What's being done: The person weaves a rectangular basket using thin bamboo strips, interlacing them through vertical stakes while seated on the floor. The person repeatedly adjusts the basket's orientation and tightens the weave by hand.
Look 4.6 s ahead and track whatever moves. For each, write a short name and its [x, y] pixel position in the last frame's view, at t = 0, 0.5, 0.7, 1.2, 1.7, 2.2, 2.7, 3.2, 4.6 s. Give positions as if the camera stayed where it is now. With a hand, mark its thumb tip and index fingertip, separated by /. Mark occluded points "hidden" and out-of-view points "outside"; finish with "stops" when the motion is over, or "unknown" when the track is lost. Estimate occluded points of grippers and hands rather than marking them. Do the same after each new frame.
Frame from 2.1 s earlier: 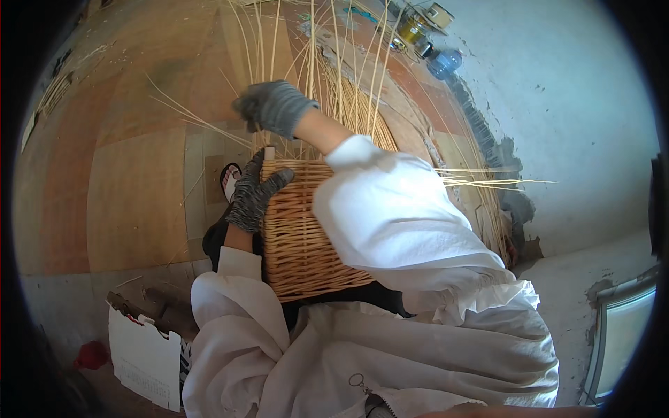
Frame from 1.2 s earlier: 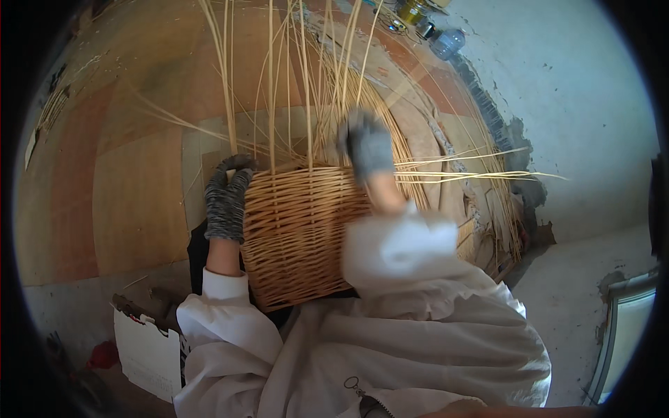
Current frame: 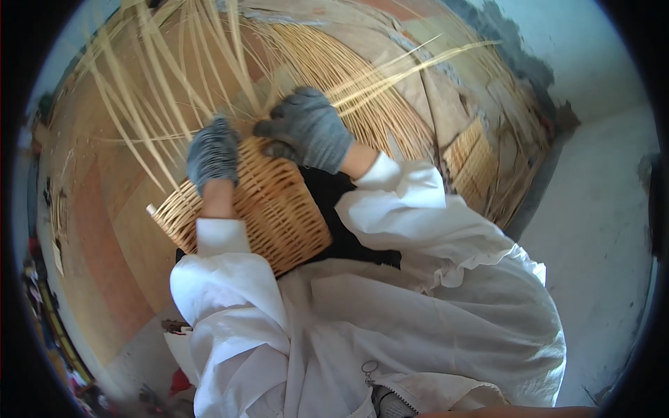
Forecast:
rectangular woven basket: [251, 209] [243, 201] [225, 221] [250, 200] [227, 218] [248, 205] [247, 200] [246, 206] [226, 226]
tape measure: hidden [381, 224] [381, 224] [381, 224] [267, 228] [267, 120] [247, 128] [224, 149] hidden
left hand: [224, 109]/[229, 130] [171, 191]/[144, 188] [175, 240]/[161, 226] [226, 224]/[197, 218] [223, 274]/[229, 270] [164, 198]/[165, 201] [154, 198]/[156, 200] [146, 201]/[149, 202] [204, 189]/[204, 191]
right hand: [273, 149]/[266, 131] [418, 234]/[422, 232] [384, 231]/[390, 231] [417, 215]/[411, 208] [281, 252]/[265, 245] [347, 91]/[347, 88] [327, 86]/[331, 84] [296, 104]/[307, 100] [216, 161]/[205, 118]

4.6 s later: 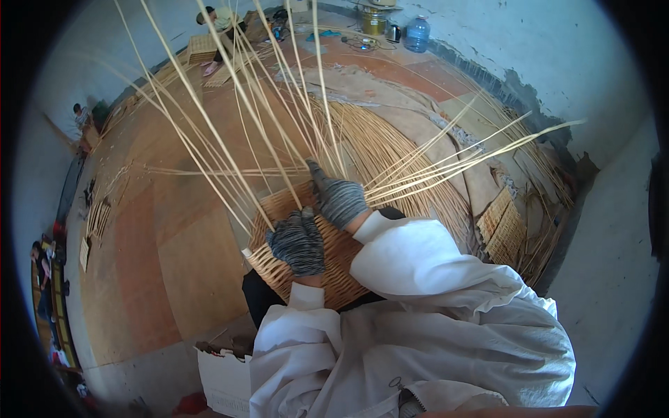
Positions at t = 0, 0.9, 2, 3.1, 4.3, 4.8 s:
rectangular woven basket: [311, 246] [332, 247] [344, 213] [328, 241] [322, 235] [319, 232]
left hand: [306, 208]/[299, 215] [262, 228]/[246, 220] [214, 161]/[229, 170] [313, 214]/[301, 201] [275, 273]/[253, 270] [277, 274]/[255, 269]
right hand: [315, 193]/[312, 159] [371, 244]/[367, 228] [420, 144]/[426, 134] [355, 188]/[364, 189] [373, 210]/[385, 210] [372, 210]/[386, 204]

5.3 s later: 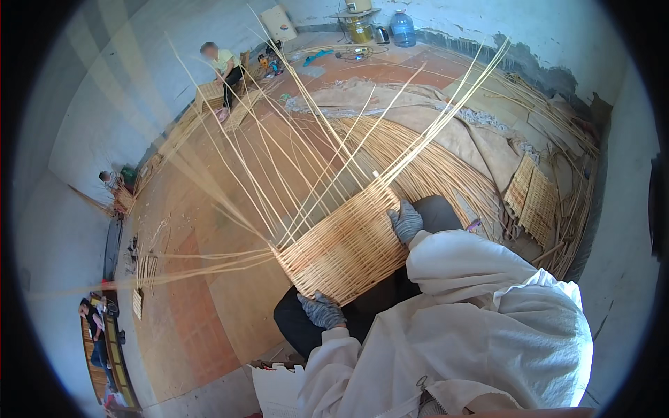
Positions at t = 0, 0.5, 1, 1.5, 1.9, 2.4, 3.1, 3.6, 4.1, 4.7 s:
rectangular woven basket: [343, 242] [342, 244] [342, 246] [342, 246] [342, 246] [341, 255] [327, 262] [316, 265] [314, 264] [320, 264]
left hand: [317, 292]/[299, 295] [315, 291]/[298, 294] [161, 332]/[155, 301] [287, 316]/[274, 323] [284, 314]/[274, 320] [307, 281]/[297, 282] [307, 254]/[296, 249] [306, 254]/[290, 244] [305, 258]/[290, 253] [311, 259]/[291, 255]
right hand: [388, 212]/[402, 202] [388, 210]/[402, 200] [530, 64]/[473, 28] [437, 199]/[444, 204] [438, 204]/[444, 203] [382, 212]/[396, 199] [320, 211]/[318, 209] [279, 205]/[275, 195] [301, 231]/[303, 226] [293, 250]/[298, 249]

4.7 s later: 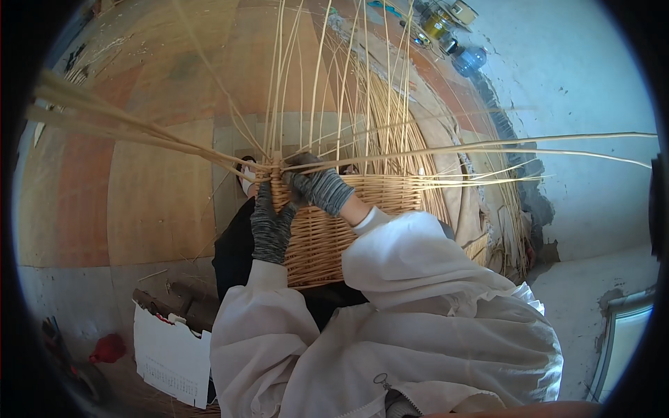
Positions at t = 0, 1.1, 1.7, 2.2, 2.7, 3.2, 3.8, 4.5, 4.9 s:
rectangular woven basket: [326, 228] [362, 216] [385, 206] [364, 204] [355, 230] [340, 224] [360, 214] [360, 211] [365, 208]
left hand: [293, 202]/[269, 179] [357, 186]/[344, 159] [407, 195]/[392, 166] [408, 191]/[388, 169] [273, 185]/[261, 178] [280, 173]/[263, 163] [287, 166]/[265, 157] [368, 175]/[345, 154] [407, 188]/[383, 166]
right hand: [283, 178]/[287, 180] [395, 167]/[389, 164] [422, 164]/[419, 162] [418, 151]/[422, 149] [356, 182]/[352, 177] [344, 158]/[336, 160] [384, 160]/[381, 159] [379, 130]/[378, 125] [406, 145]/[409, 133]

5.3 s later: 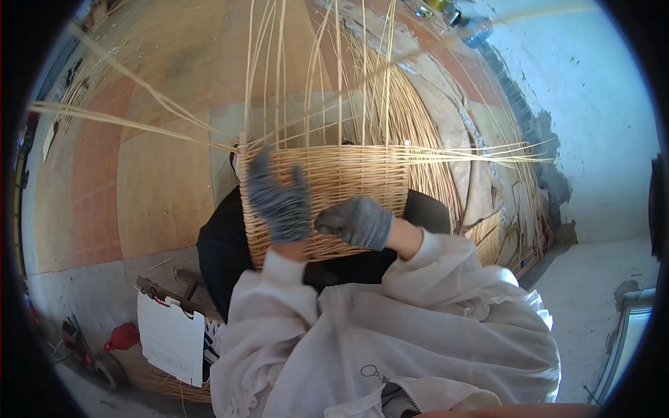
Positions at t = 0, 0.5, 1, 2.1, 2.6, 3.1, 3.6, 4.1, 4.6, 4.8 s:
rectangular woven basket: [326, 199] [306, 205] [315, 203] [325, 189] [327, 189] [345, 189] [337, 188] [303, 198] stops
left hand: [296, 161]/[271, 146] [254, 169]/[241, 162] [254, 169]/[246, 154] [363, 160]/[346, 134] [401, 164]/[383, 141] [356, 117]/[356, 121] [312, 163]/[305, 152] [260, 161]/[241, 147] [262, 159]/[248, 147] [266, 166]/[250, 151]
right hand: [336, 212]/[326, 209] [270, 136]/[272, 135] [319, 150]/[307, 146] [385, 117]/[391, 107] [427, 152]/[424, 149] [396, 167]/[390, 146] [404, 159]/[409, 143] [245, 136]/[244, 124] [300, 130]/[297, 133] [293, 120]/[297, 115]

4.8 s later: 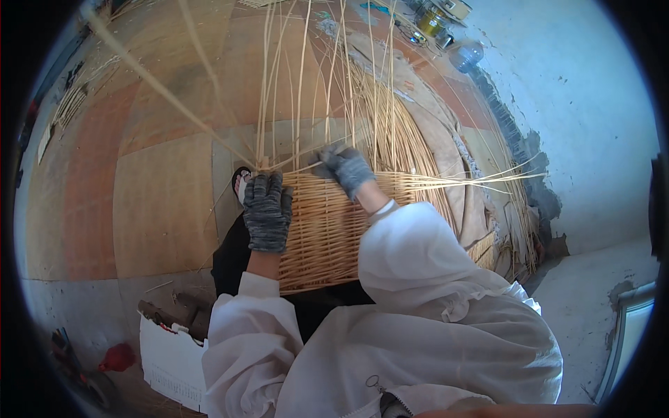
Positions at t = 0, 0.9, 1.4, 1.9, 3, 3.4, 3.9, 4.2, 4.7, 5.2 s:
rectangular woven basket: [326, 228] [340, 215] [349, 225] [329, 229] [331, 219] [352, 217] [345, 214] [361, 214] [380, 201] [334, 218]
left hand: [288, 191]/[274, 175] [383, 192]/[375, 168] [286, 201]/[266, 186] [274, 184]/[279, 153] [370, 199]/[354, 168] [403, 195]/[390, 170] [390, 185]/[377, 167] [364, 152]/[359, 155] [355, 185]/[351, 163] [277, 229]/[262, 223]
right hand: [317, 148]/[318, 143] [395, 159]/[398, 149] [410, 189]/[417, 177] [328, 169]/[327, 168] [377, 128]/[380, 118] [407, 162]/[406, 162] [405, 173]/[399, 162] [404, 188]/[399, 171] [438, 187]/[438, 180] [394, 201]/[402, 199]

